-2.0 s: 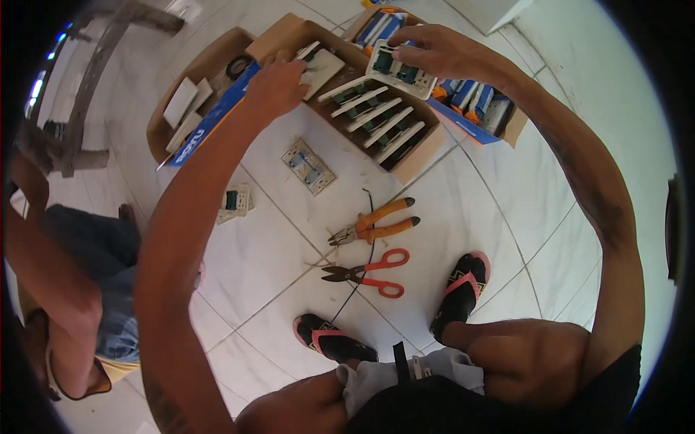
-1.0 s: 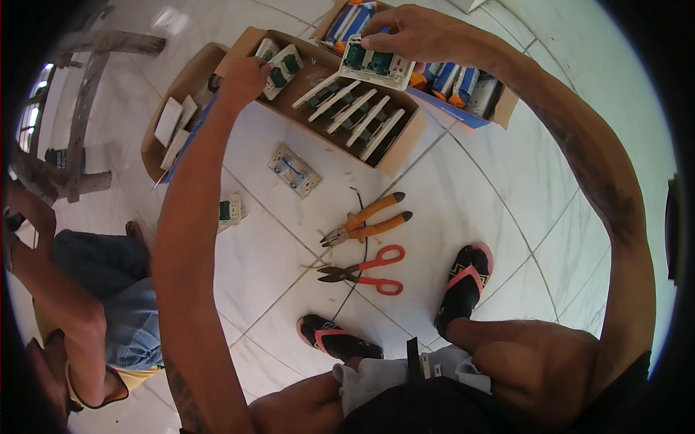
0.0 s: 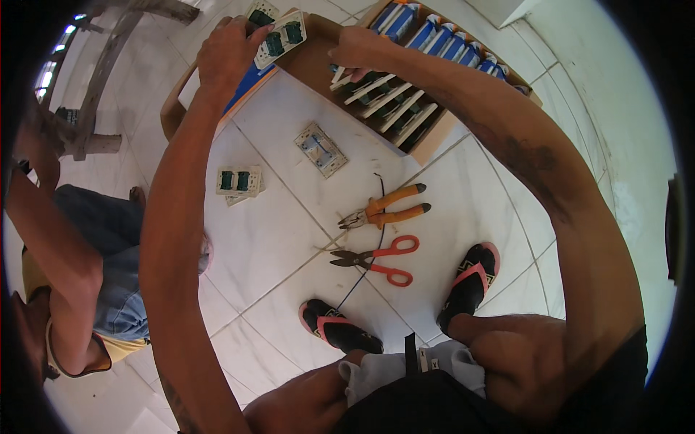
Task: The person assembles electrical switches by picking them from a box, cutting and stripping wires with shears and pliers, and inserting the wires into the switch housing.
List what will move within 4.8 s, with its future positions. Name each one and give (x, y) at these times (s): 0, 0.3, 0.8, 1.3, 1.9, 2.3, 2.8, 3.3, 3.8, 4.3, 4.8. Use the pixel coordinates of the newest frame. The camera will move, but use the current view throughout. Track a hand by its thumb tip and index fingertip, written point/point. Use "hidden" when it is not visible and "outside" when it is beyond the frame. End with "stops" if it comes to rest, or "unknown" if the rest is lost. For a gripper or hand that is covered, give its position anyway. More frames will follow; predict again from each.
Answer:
white switch plate with green modules: (345, 76) (336, 77) (347, 53) (308, 80) (308, 80) (308, 80) (308, 80) (297, 79) (268, 84) (201, 177) hidden
pair of white switch plates with green modules: (274, 35) (251, 60) (255, 149) (247, 151) (263, 180) (278, 214) (278, 225) (277, 224) (273, 228) stops
cardboard box of switch plates: (371, 92) (371, 92) (348, 82) (358, 90) (331, 95) (345, 101) stops
left hand: (266, 29)/(241, 35) (239, 64)/(219, 68) (247, 144)/(235, 150) (237, 148)/(230, 158) (249, 188)/(243, 193) (255, 231)/(250, 233) (263, 234)/(258, 237) (263, 230)/(257, 233) (244, 205)/(232, 210) (276, 105)/(251, 84) (264, 110)/(238, 71)
right hand: (321, 62)/(337, 64) (323, 80)/(331, 74) (315, 80)/(332, 75) (355, 25)/(357, 22) (470, 338)/(452, 333) (437, 311)/(409, 299) (328, 55)/(312, 52) (328, 64)/(318, 63) (301, 49)/(307, 55) (280, 84)/(273, 67) (309, 85)/(284, 66)

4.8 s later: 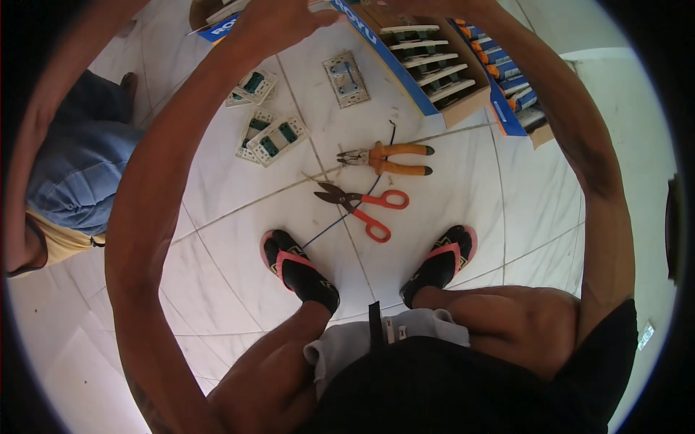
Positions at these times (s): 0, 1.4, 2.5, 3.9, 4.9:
orange-handled pliers: (378, 158) (381, 158) (395, 161) (428, 153) (417, 175)
long blue wire: (364, 197) (364, 197) (351, 206) (342, 184) (336, 191)
left hand: (330, 12)/outside (308, 204)/(304, 196) (299, 229)/(298, 223) (313, 207)/(308, 197) (311, 183)/(304, 175)
right hand: (382, 13)/outside (401, 192)/(385, 150) (432, 180)/(429, 151) (454, 172)/(448, 143) (373, 157)/(375, 147)

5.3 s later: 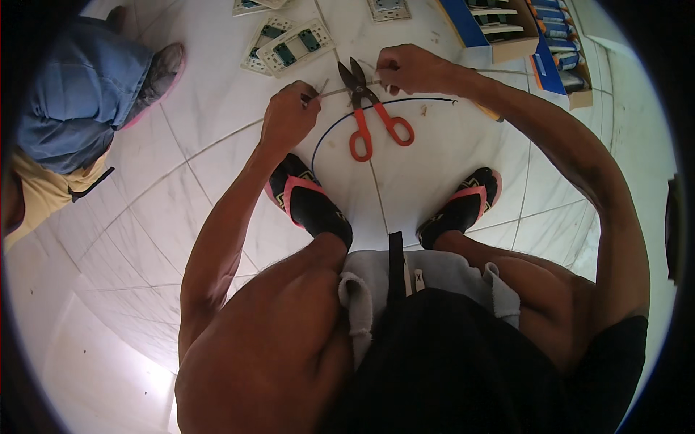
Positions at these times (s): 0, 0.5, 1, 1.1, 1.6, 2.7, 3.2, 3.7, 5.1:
red-handled shears: (367, 105) (367, 105) (367, 105) (367, 105) (367, 105) (377, 93) (386, 97) stops
long blue wire: (356, 111) (346, 118) (351, 129) (351, 135) (255, 165) (195, 161) (210, 152) (265, 151) (391, 108)
short pale wire piece: (375, 82) (371, 70) (388, 74) (391, 75) (388, 71) hidden (380, 142) (347, 92) (350, 60)
short bent pale wire piece: (323, 88) (311, 122) (311, 122) (311, 122) (311, 122) (311, 122) (311, 122) (311, 122) hidden
left hand: (319, 99)/(313, 96) (322, 167)/(314, 163) (303, 183)/(317, 170) (289, 193)/(310, 176) (136, 109)/(165, 112) (128, 78)/(139, 71) (153, 77)/(160, 71) (251, 71)/(259, 63) (320, 72)/(328, 72)
right hand: (383, 78)/(383, 77) (375, 73)/(373, 74) (381, 74)/(372, 76) (381, 75)/(373, 77) (391, 77)/(380, 72) (422, 125)/(407, 117) (391, 150)/(386, 141) (344, 97)/(344, 101) (355, 91)/(362, 93)

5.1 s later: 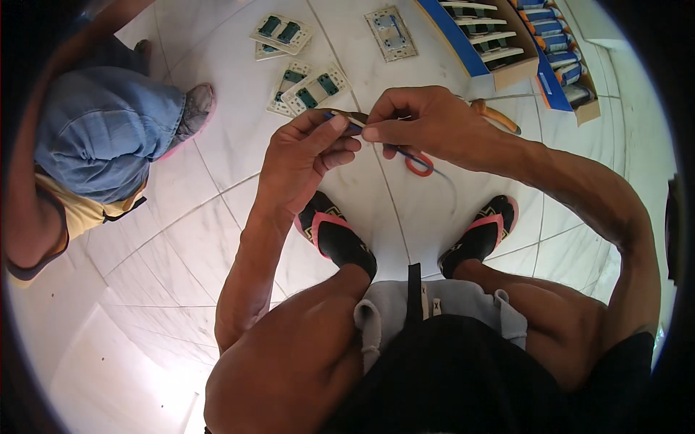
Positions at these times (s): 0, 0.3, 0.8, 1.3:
left hand: (336, 120)/(343, 119) (352, 121)/(354, 117) (357, 128)/(356, 129) (353, 126)/(357, 126)
right hand: (367, 138)/(374, 137) (373, 134)/(378, 137) (374, 140)/(380, 146) (384, 139)/(381, 142)

